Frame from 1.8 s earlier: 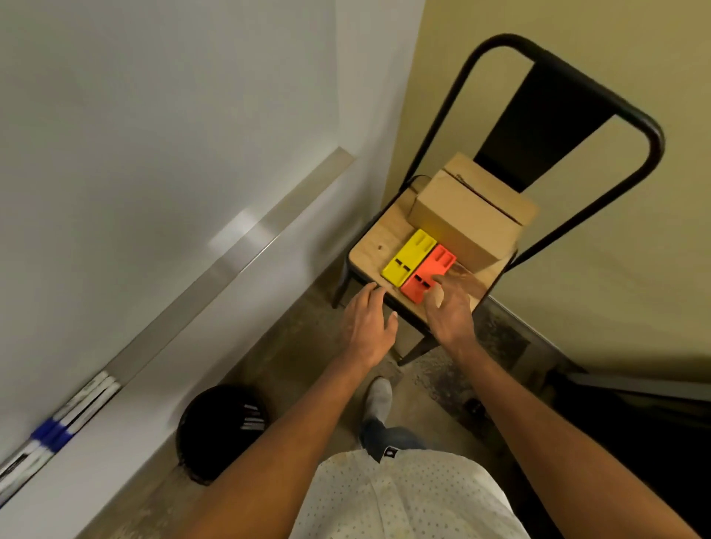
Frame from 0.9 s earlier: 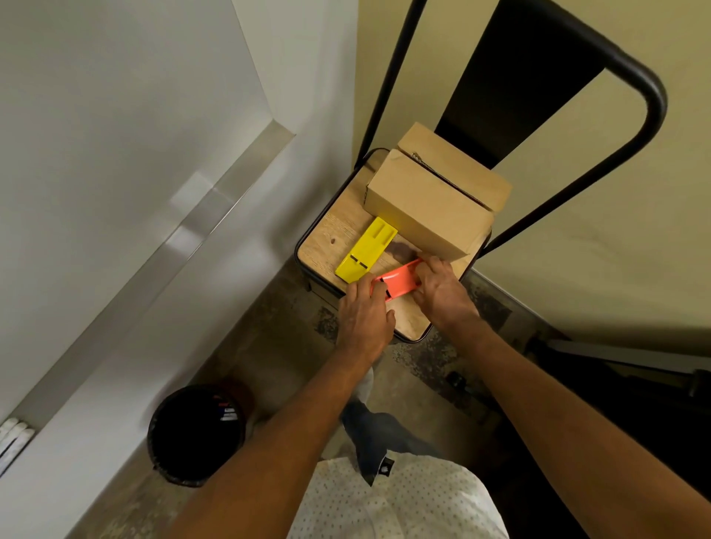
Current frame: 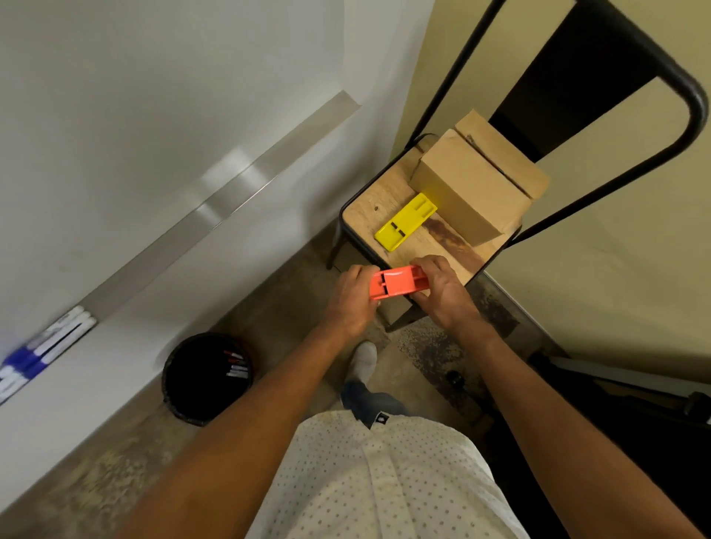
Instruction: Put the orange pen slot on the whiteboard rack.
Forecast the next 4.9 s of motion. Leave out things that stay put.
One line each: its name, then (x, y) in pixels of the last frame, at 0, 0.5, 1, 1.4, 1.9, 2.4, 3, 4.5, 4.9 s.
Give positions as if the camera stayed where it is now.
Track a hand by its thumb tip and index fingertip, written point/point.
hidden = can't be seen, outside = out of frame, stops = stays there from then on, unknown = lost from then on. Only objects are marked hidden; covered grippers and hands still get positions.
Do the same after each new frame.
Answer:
orange plastic pen slot: (399, 281) (259, 327) (57, 410) outside outside outside outside outside outside
left hand: (373, 303)/(375, 272) (236, 358)/(226, 319) (26, 457)/outside outside outside outside outside outside (77, 455)/(65, 425)
right hand: (411, 297)/(410, 265) (281, 341)/(275, 307) (81, 422)/(60, 385) outside outside outside outside outside (148, 437)/(154, 404)

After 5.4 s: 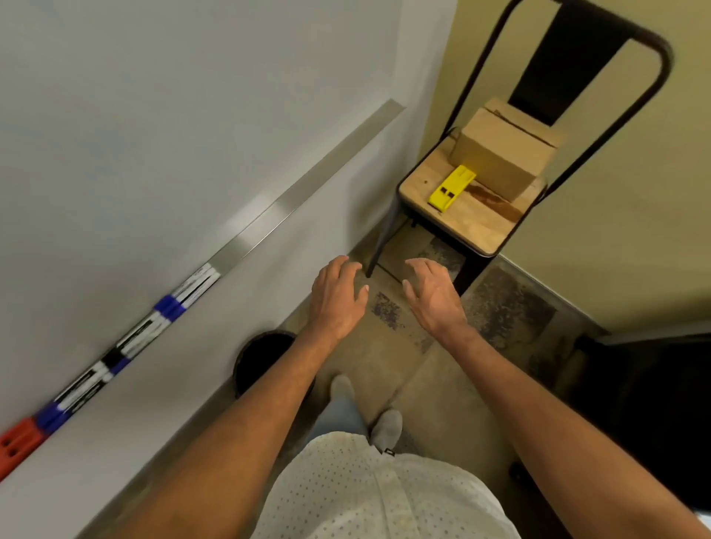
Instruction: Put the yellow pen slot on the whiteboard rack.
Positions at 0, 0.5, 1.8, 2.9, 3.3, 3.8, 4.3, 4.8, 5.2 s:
yellow plastic pen slot: (452, 188) (452, 188) (447, 202) (304, 211) (258, 233) (248, 243) (244, 245) stops
left hand: (367, 285)/(359, 263) (425, 216)/(420, 196) (450, 207)/(440, 184) (294, 227)/(275, 204) (245, 253)/(226, 231) (233, 260)/(217, 243) (228, 268)/(211, 256) (219, 284)/(201, 274) (218, 284)/(200, 273)
right hand: (410, 280)/(413, 261) (466, 221)/(472, 205) (468, 197)/(455, 176) (321, 209)/(309, 182) (273, 231)/(260, 204) (264, 240)/(247, 216) (254, 238)/(247, 221) (250, 239)/(242, 229) (249, 243)/(242, 230)

